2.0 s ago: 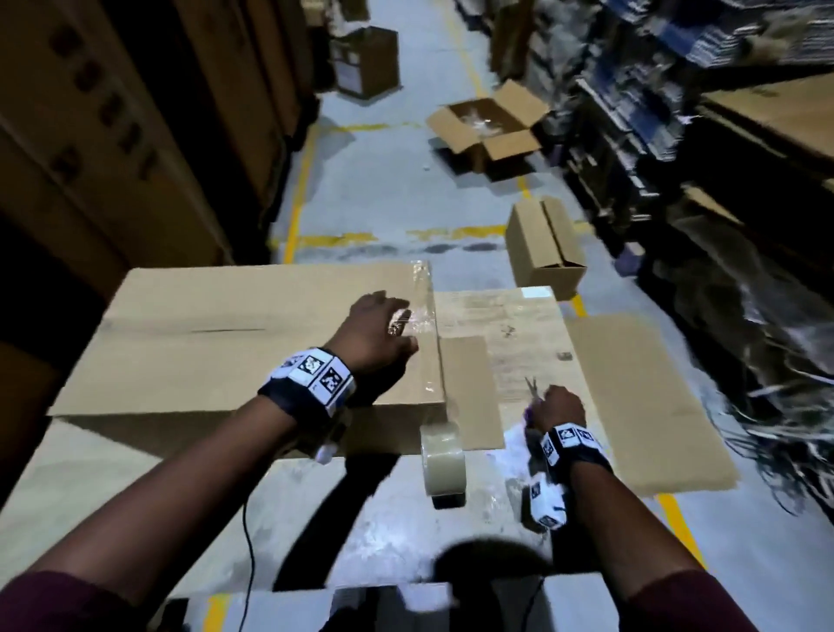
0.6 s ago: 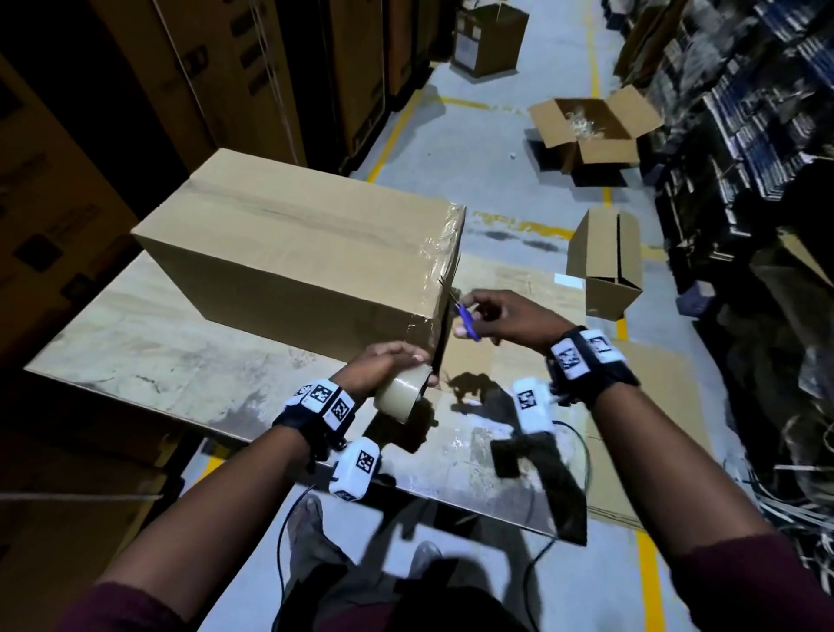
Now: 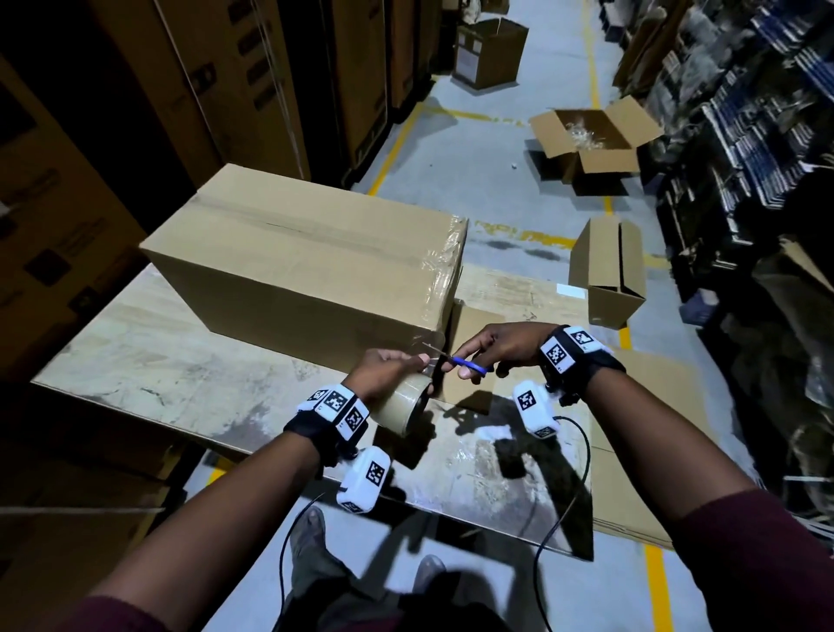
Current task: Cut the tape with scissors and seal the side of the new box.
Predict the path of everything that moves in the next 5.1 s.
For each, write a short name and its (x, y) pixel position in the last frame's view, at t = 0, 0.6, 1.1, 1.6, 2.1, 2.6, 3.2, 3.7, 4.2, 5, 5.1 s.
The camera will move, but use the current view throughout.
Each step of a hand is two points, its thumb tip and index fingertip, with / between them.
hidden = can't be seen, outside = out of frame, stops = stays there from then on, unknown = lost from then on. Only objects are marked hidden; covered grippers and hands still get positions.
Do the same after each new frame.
large long cardboard box: (313, 267) (313, 267) (313, 267) (313, 267) (313, 267) (313, 267) (313, 267) (313, 267) (303, 265) (339, 257) (358, 253)
roll of clear packing tape: (403, 403) (391, 416) (451, 441) (502, 439) (497, 461) (510, 449) hidden hidden hidden hidden hidden
blue-handled scissors: (459, 361) (479, 384) (542, 411) hidden hidden hidden hidden hidden hidden hidden hidden
left hand: (431, 357)/(421, 371) (423, 377)/(417, 387) (464, 396)/(472, 410) (517, 427)/(520, 415) (519, 428)/(494, 413) (519, 438)/(514, 416) (486, 322)/(488, 326) (419, 303)/(420, 299) (428, 343)/(424, 292) (365, 339)/(389, 282) (324, 322)/(360, 277)
right hand: (461, 374)/(446, 371) (475, 392)/(474, 392) (539, 429)/(557, 429) (521, 401)/(523, 395) (525, 410)/(524, 412) (514, 420)/(514, 422) (467, 311)/(465, 306) (430, 342)/(435, 339) (426, 358)/(431, 343) (411, 244)/(447, 227) (400, 250)/(442, 244)

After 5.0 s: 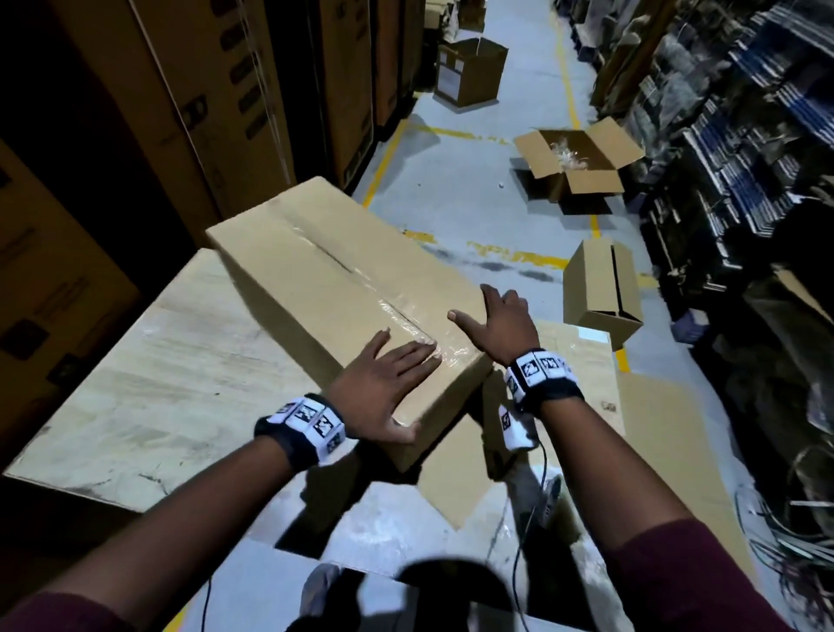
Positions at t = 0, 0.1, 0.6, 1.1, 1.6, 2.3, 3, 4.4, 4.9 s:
large long cardboard box: (352, 306) (371, 301) (370, 302) (354, 348) (314, 330) (301, 327) stops
roll of clear packing tape: hidden hidden hidden (480, 488) hidden hidden (566, 507) (534, 402) (449, 356)
left hand: (415, 429)/(435, 360) (368, 411)/(403, 355) (300, 319)/(261, 281) (220, 325)/(231, 258) (301, 342)/(310, 302) (413, 360)/(417, 324) (526, 481)/(515, 492) (511, 281)/(508, 286) (455, 267)/(452, 264)
right hand: (452, 313)/(484, 289) (443, 321)/(481, 308) (384, 372)/(371, 317) (193, 415)/(223, 339) (409, 305)/(431, 279) (426, 350)/(451, 318) (558, 498)/(585, 508) (543, 370)/(546, 406) (469, 323)/(468, 366)

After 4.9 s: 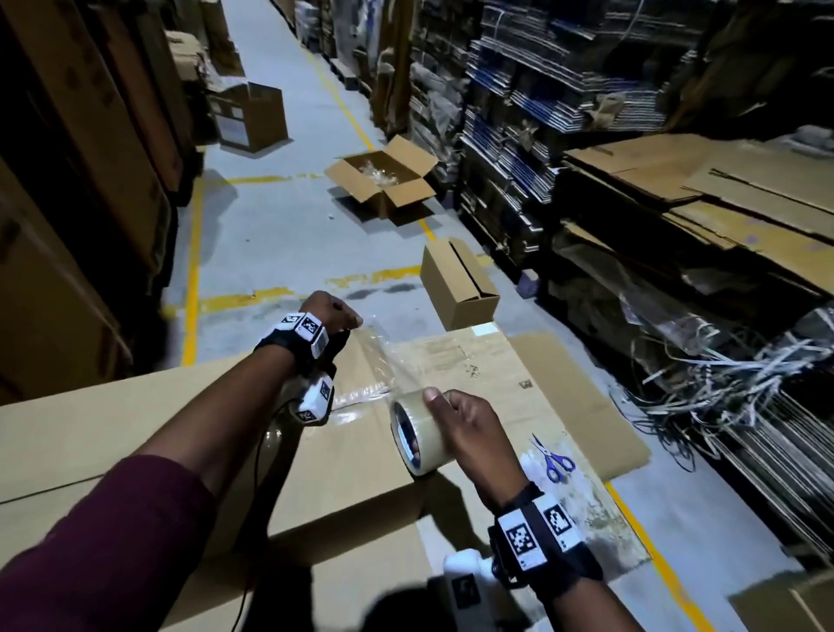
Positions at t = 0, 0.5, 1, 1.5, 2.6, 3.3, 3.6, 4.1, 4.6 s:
roll of clear packing tape: (422, 431) (418, 430) (422, 432) (420, 439) (442, 525) (436, 534) stops
left hand: (359, 326)/(355, 325) (357, 324)/(357, 320) (349, 324)/(340, 320) (377, 334)/(371, 336) (374, 333)/(371, 338) (370, 343)/(368, 339) (365, 346)/(367, 337) (365, 338)/(373, 323) (366, 337)/(385, 349)
right hand: (427, 390)/(436, 427) (423, 386)/(428, 420) (427, 391)/(440, 428) (429, 404)/(434, 447) (440, 482)/(457, 511) (417, 453)/(412, 455) (400, 406)/(411, 418) (374, 346)/(390, 364) (374, 361)/(398, 377)

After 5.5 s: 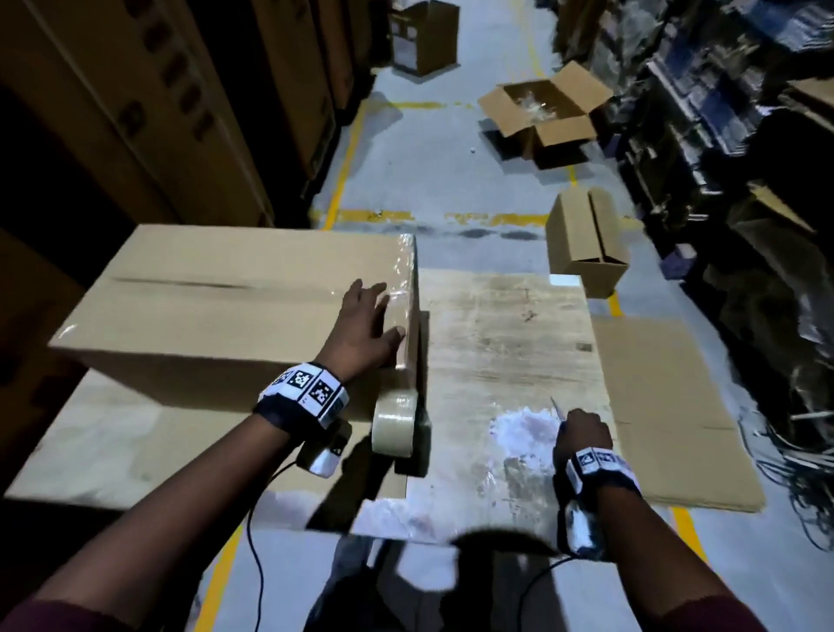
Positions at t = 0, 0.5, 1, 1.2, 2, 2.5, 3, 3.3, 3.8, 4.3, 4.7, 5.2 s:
roll of clear packing tape: (395, 424) (400, 417) (401, 431) (385, 452) (383, 458) (379, 474) (470, 476) (516, 473) (524, 469) (507, 470) (511, 462) (511, 463)
blue-handled scissors: (560, 414) (446, 347) (417, 332) (450, 387) (443, 392) (420, 396) (544, 424) (556, 434) (563, 432) (570, 430) stops
left hand: (400, 330)/(383, 285) (406, 400)/(374, 394) (415, 401)/(403, 399) (405, 420)/(407, 415) (408, 406)/(408, 419) (409, 425)/(406, 440) (482, 430)/(488, 450) (523, 452)/(533, 448) (543, 449)/(531, 431) (512, 449)/(488, 425) (512, 436)/(509, 422) (517, 444)/(501, 420)
right hand: (563, 443)/(570, 438) (430, 353)/(437, 350) (400, 352)/(420, 335) (446, 397)/(439, 385) (457, 397)/(440, 397) (424, 409)/(415, 406) (548, 448)/(563, 418) (562, 438)/(562, 442) (538, 422)/(538, 424) (517, 425)/(518, 431) (506, 420)/(520, 416) (530, 408)/(534, 413)

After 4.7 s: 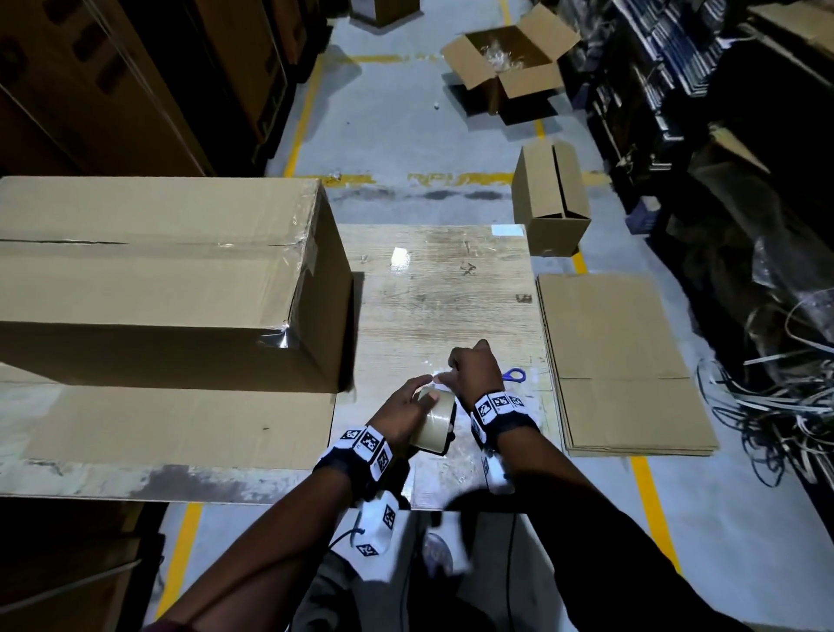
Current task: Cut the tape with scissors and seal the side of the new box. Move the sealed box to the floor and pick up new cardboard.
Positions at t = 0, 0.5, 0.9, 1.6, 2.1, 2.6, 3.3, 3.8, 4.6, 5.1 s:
large long cardboard box: (169, 283) (169, 283) (169, 283) (169, 283) (142, 284) (142, 309) (171, 247) (88, 224) (151, 261) (170, 212)
left hand: (434, 394)/(434, 380) (436, 401)/(426, 378) (280, 288)/(288, 290) (281, 333)/(265, 265) (271, 338)/(265, 282) (191, 279)/(175, 239) (172, 380)/(204, 289) (32, 28)/(34, 27) (187, 292)/(202, 265) (120, 248)/(129, 229)
right hand: (436, 379)/(451, 374) (457, 364)/(461, 369) (313, 287)/(310, 284) (288, 336)/(297, 330) (259, 212)/(264, 171) (245, 203)/(284, 191) (286, 218)/(329, 190) (206, 197)/(272, 193) (223, 270)/(306, 225) (319, 174)/(314, 181)

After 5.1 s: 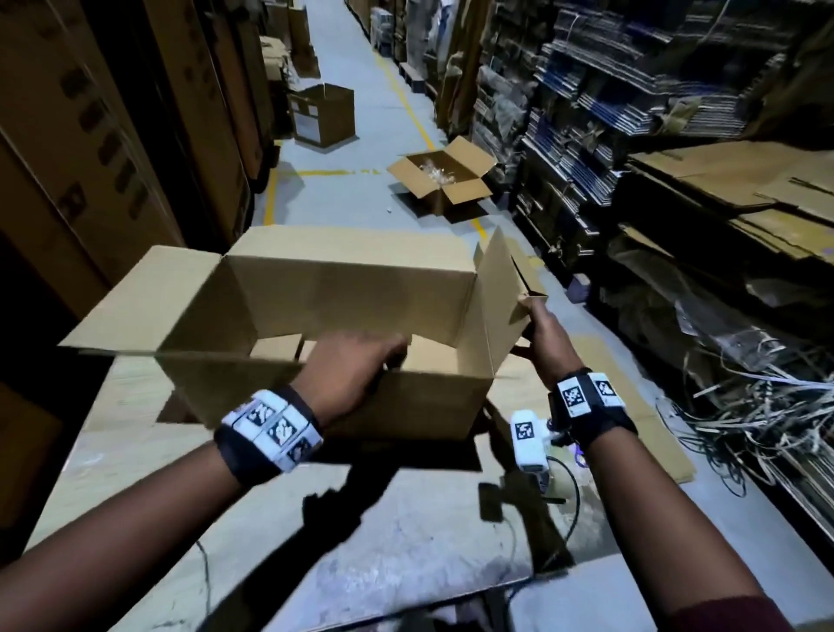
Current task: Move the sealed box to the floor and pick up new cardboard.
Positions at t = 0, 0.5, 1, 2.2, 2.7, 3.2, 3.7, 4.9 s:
large long cardboard box: (332, 332) (312, 354) (284, 374) (284, 381) (321, 361) (383, 345) (400, 356) (650, 240)
left hand: (389, 369)/(400, 353) (382, 408)/(363, 386) (355, 397)/(354, 381) (256, 339)/(250, 330) (379, 381)/(371, 355) (431, 372)/(408, 356) (490, 400)/(456, 363) (608, 302)/(611, 259)
right hand: (518, 299)/(499, 302) (412, 378)/(436, 335) (419, 393)/(433, 350) (321, 364)/(328, 340) (428, 334)/(430, 309) (479, 239)/(463, 261) (458, 324)/(439, 313) (630, 300)/(639, 248)

